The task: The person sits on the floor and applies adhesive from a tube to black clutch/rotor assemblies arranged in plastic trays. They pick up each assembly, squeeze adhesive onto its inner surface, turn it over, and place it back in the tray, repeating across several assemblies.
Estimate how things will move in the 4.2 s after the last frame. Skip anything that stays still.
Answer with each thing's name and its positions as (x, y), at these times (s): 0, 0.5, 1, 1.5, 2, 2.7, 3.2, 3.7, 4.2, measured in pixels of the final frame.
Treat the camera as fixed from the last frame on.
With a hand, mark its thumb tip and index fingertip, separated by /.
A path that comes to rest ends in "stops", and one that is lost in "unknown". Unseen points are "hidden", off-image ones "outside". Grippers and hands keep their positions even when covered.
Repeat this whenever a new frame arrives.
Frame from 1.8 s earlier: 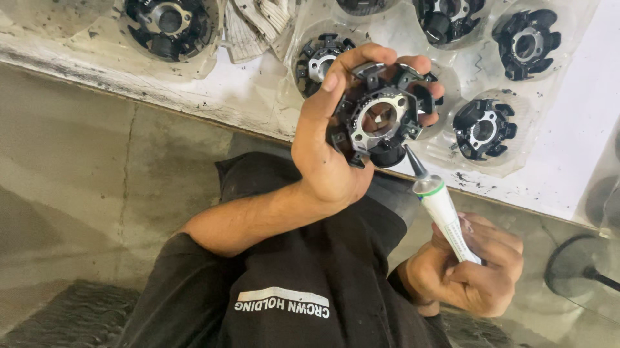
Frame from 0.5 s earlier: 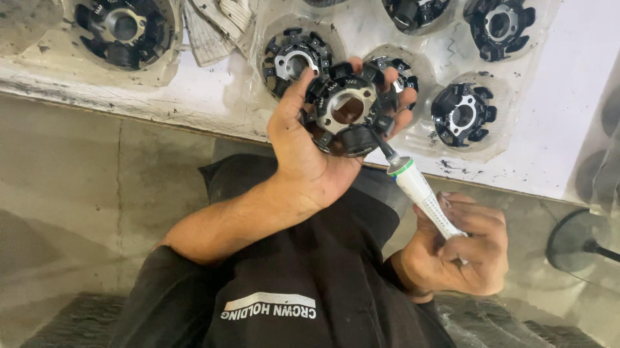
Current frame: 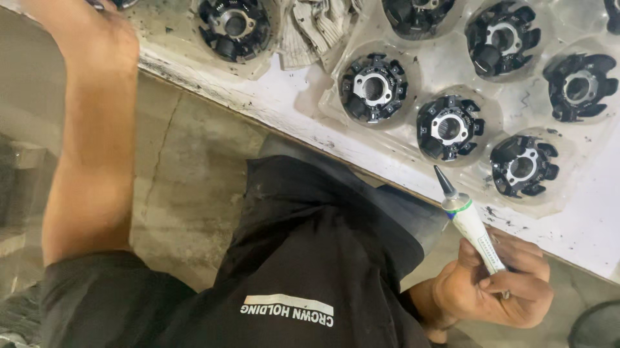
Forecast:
white adhesive tube with black nozzle: (469, 222) (473, 237) (546, 298) (552, 294) (455, 256) (456, 258) (458, 257) (478, 261) (471, 257)
black rotor assembly with metal hub: (285, 59) outside outside stops
black rotor assembly with metal hub: (523, 166) (523, 166) (523, 166) (564, 156) (465, 153) (452, 180) (458, 172) (449, 161) (450, 168)
right hand: (478, 228)/(492, 273) (479, 247)/(496, 287) (540, 312)/(545, 344) (542, 312)/(545, 328) (461, 263)/(480, 309) (466, 262)/(473, 309) (470, 259)/(476, 309) (489, 263)/(488, 312) (482, 259)/(479, 306)

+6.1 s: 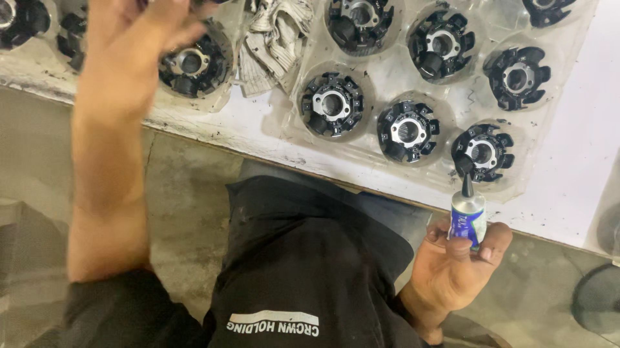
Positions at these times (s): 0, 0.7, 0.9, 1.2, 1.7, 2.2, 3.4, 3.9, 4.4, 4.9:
white adhesive tube with black nozzle: (468, 215) (427, 242) (423, 238) (424, 239) (424, 240) (447, 240) (445, 232) (440, 234) (507, 262) (539, 261)
black rotor assembly with metal hub: hidden (393, 174) (387, 174) (390, 174) (389, 168) (373, 161) (322, 113) hidden hidden hidden
black rotor assembly with metal hub: (517, 78) (517, 78) (517, 78) (517, 78) (517, 78) (517, 78) (517, 78) (517, 78) (517, 78) (541, 124)
right hand: (464, 236)/(480, 252) (439, 244)/(454, 288) (435, 240)/(452, 284) (440, 240)/(450, 286) (436, 244)/(446, 290) (446, 245)/(462, 289) (444, 238)/(469, 277) (447, 242)/(467, 277) (508, 280)/(516, 299) (536, 278)/(529, 292)

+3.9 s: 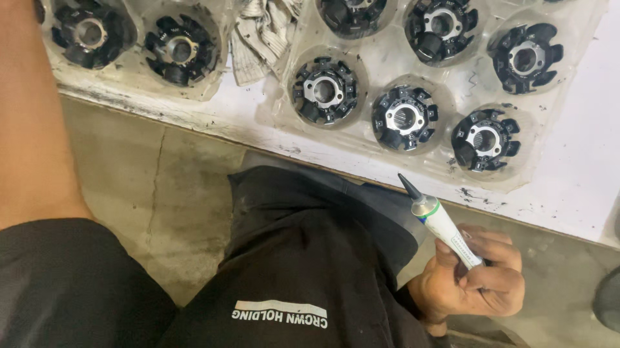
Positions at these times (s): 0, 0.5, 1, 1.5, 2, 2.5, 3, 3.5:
white adhesive tube with black nozzle: (439, 223) (511, 253) (547, 253) (455, 232) (440, 225) (439, 228) (446, 231) (455, 230)
black rotor assembly with metal hub: (525, 59) (525, 59) (553, 106) (407, 103) (424, 150) (423, 149) (408, 142) (402, 147)
right hand: (445, 231)/(467, 268) (510, 271)/(520, 292) (542, 270)/(536, 285) (465, 241)/(491, 273) (449, 226)/(467, 271) (457, 232)/(461, 278) (459, 234)/(465, 282) (469, 236)/(467, 283)

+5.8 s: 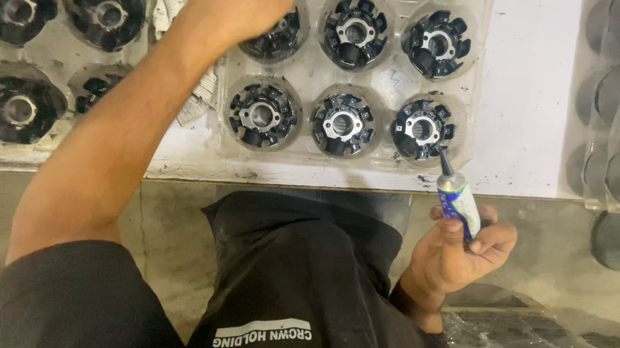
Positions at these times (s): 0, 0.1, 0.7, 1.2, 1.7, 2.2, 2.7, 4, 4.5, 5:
white adhesive tube with black nozzle: (458, 203) (459, 203) (390, 218) (387, 218) (389, 220) (391, 217) (406, 218) (417, 214) (395, 210) (385, 215)
black rotor assembly with metal hub: hidden (275, 9) (315, 146) (312, 167) (315, 166) (316, 154) (317, 148) (287, 46) hidden hidden
right hand: (451, 221)/(471, 239) (447, 220)/(470, 240) (396, 220)/(427, 263) (399, 219)/(414, 259) (403, 222)/(417, 259) (403, 219)/(416, 260) (415, 219)/(427, 261) (409, 217)/(441, 258) (399, 218)/(426, 254) (399, 230)/(420, 259)

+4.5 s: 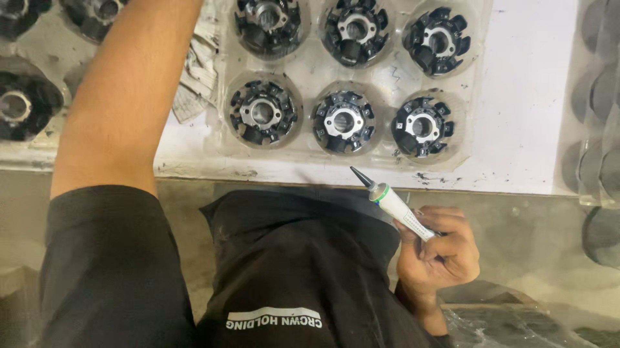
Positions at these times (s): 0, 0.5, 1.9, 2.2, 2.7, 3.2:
white adhesive tube with black nozzle: (395, 206) (385, 211) (394, 235) (388, 225) (392, 224) (394, 225)
right hand: (399, 214)/(426, 250) (399, 226)/(420, 254) (406, 234)/(425, 269) (404, 230)/(417, 264) (410, 233)/(420, 265) (408, 235)/(420, 265)

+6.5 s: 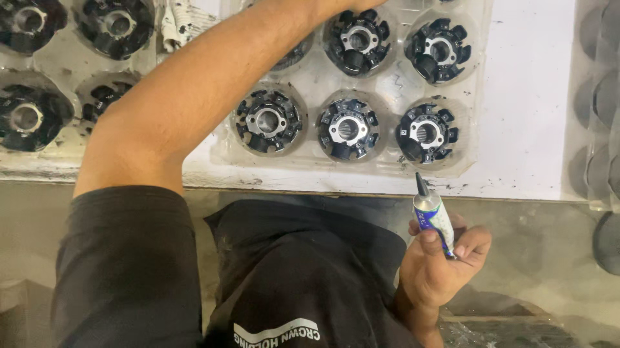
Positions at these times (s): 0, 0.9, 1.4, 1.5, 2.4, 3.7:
white adhesive tube with black nozzle: (433, 218) (410, 207) (381, 229) (383, 227) (386, 230) (399, 230)
black rotor assembly with metal hub: hidden (293, 115) (307, 166) (309, 174) (318, 173) (323, 169)
right hand: (430, 232)/(457, 245) (402, 227)/(434, 234) (387, 227)/(413, 261) (387, 227)/(412, 261) (401, 240)/(413, 270) (406, 233)/(420, 272)

